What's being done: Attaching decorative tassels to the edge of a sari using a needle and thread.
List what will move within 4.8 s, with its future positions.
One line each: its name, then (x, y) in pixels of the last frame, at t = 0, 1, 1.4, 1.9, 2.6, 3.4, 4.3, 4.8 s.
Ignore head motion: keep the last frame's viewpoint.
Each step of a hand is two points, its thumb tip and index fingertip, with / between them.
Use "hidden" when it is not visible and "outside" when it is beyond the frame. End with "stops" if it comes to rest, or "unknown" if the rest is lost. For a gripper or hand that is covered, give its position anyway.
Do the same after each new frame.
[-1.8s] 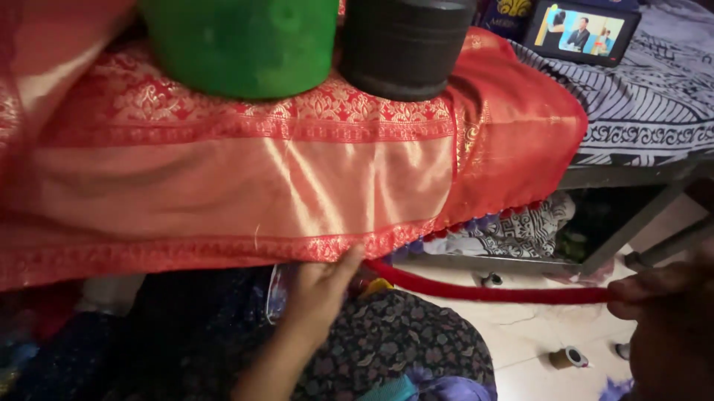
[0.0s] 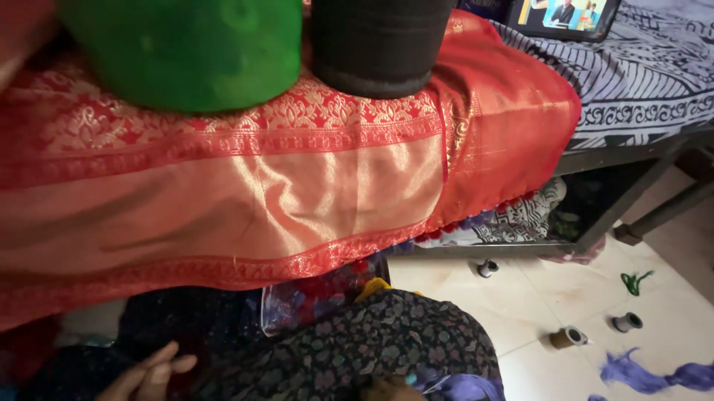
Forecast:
red silk thread bundle: hidden (415, 349) (413, 350) (413, 339) (400, 344) (396, 352) (402, 335) (407, 319)
teal plastic comb: hidden (512, 294) (492, 296) (487, 301) (463, 313) (479, 304) hidden hidden
left hand: (165, 361)/(173, 350) (343, 357)/(350, 356) (341, 361)/(345, 362) (337, 364)/(342, 364) (342, 361)/(346, 366) (323, 381)/(326, 383) (311, 354)/(298, 333) (312, 350)/(316, 325)

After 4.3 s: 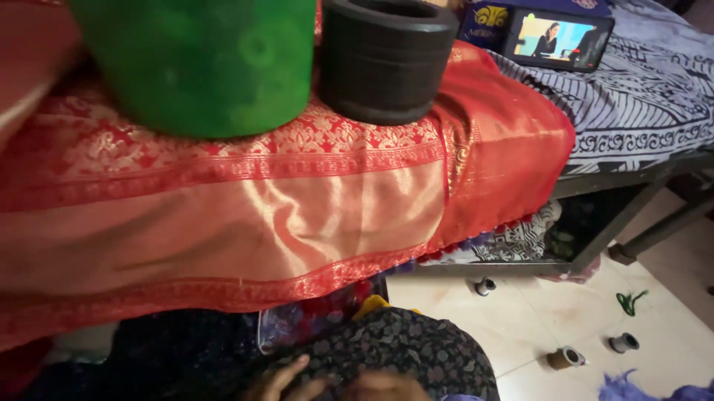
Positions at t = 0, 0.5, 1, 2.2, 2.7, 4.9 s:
red silk thread bundle: (404, 366) (411, 352) (383, 362) hidden hidden (355, 390)
left hand: (312, 383)/(300, 362) (312, 378)/(317, 352) (346, 317)/(354, 313) (367, 329)/(373, 311) (352, 309)/(372, 299) (358, 328)/(372, 335)

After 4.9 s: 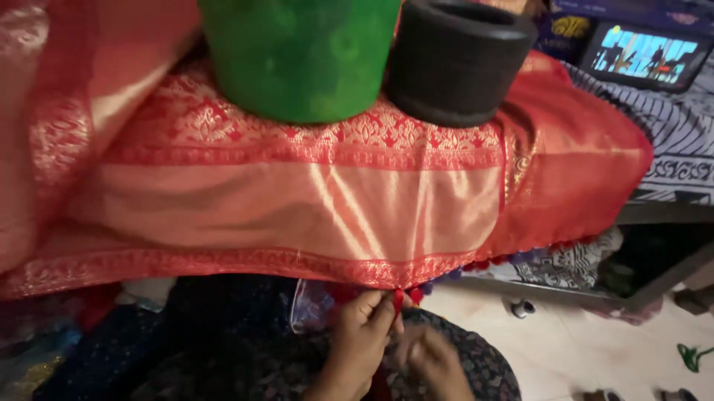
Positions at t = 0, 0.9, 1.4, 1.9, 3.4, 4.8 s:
red silk thread bundle: (385, 356) (383, 326) (369, 322) (361, 348) hidden hidden
teal plastic comb: hidden hidden (421, 387) (465, 312) hidden hidden
left hand: (394, 299)/(407, 307) (399, 263)/(402, 258) (397, 256)/(398, 246) (400, 271)/(405, 272) (395, 279)/(403, 290) (399, 282)/(396, 272)
right hand: (412, 346)/(403, 346) (403, 331)/(402, 320) outside (466, 329)/(437, 309) unknown

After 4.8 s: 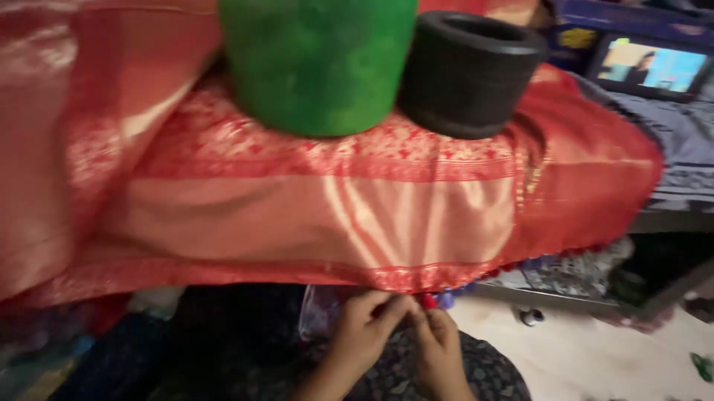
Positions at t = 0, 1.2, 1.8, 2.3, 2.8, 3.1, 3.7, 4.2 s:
left hand: (401, 301)/(398, 291) (406, 286)/(414, 291) (403, 290)/(403, 288) (398, 293)/(403, 286) (410, 297)/(418, 301) (400, 284)/(406, 290) (408, 291)/(415, 299) (405, 289)/(415, 296)
right hand: (414, 310)/(407, 307) (428, 300)/(422, 287) (354, 224)/(347, 230) (381, 263)/(378, 253) (430, 350)/(425, 345) (547, 345)/(519, 314) (487, 346)/(482, 330) (442, 375)/(436, 319)

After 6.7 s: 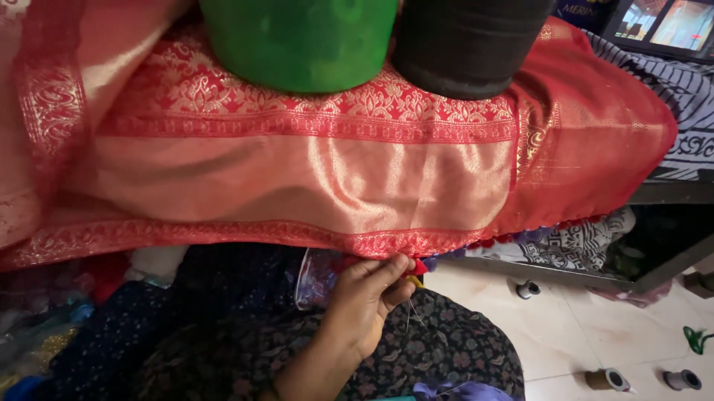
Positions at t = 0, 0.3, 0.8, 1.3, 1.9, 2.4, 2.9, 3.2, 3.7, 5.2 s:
left hand: (396, 259)/(405, 260) (404, 269)/(414, 273) (410, 282)/(417, 289) (399, 292)/(403, 298) (388, 287)/(390, 271) (393, 287)/(400, 286) (389, 288)/(394, 287) (388, 293)/(383, 285) (383, 284)/(378, 284) (394, 285)/(393, 279)
right hand: (610, 380)/(609, 355) (408, 325)/(419, 287) (450, 295)/(447, 283) (396, 307)/(377, 285) (380, 262)/(363, 240) (417, 291)/(417, 279) (445, 314)/(423, 302) (420, 307)/(389, 288) (397, 288)/(380, 261) (412, 280)/(412, 279)

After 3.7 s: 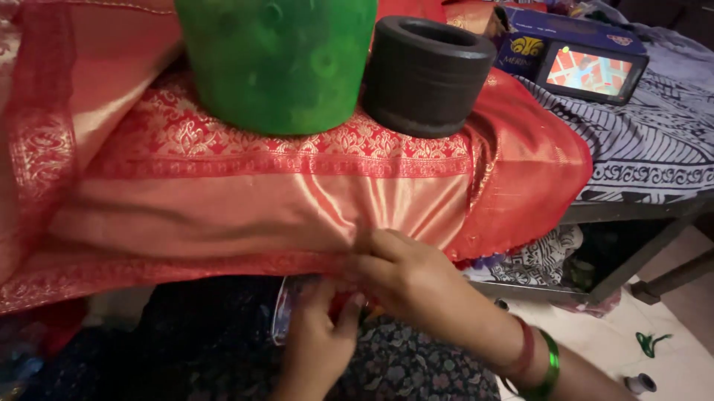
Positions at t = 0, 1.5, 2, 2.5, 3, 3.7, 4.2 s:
red silk thread bundle: (340, 305) hidden (373, 301) (371, 304) (368, 308) (370, 314) (372, 319)
left hand: (356, 297)/(351, 297) (368, 299)/(366, 294) (375, 308)/(364, 306) (376, 301)/(367, 298) (359, 295)/(353, 291) (381, 304)/(379, 294) (375, 303)/(373, 301)
right hand: (368, 297)/(351, 273) (383, 292)/(383, 291) (383, 288)/(378, 294) (385, 291)/(378, 294) (383, 290)/(379, 291) (397, 307)/(397, 297) (387, 303)/(382, 268)

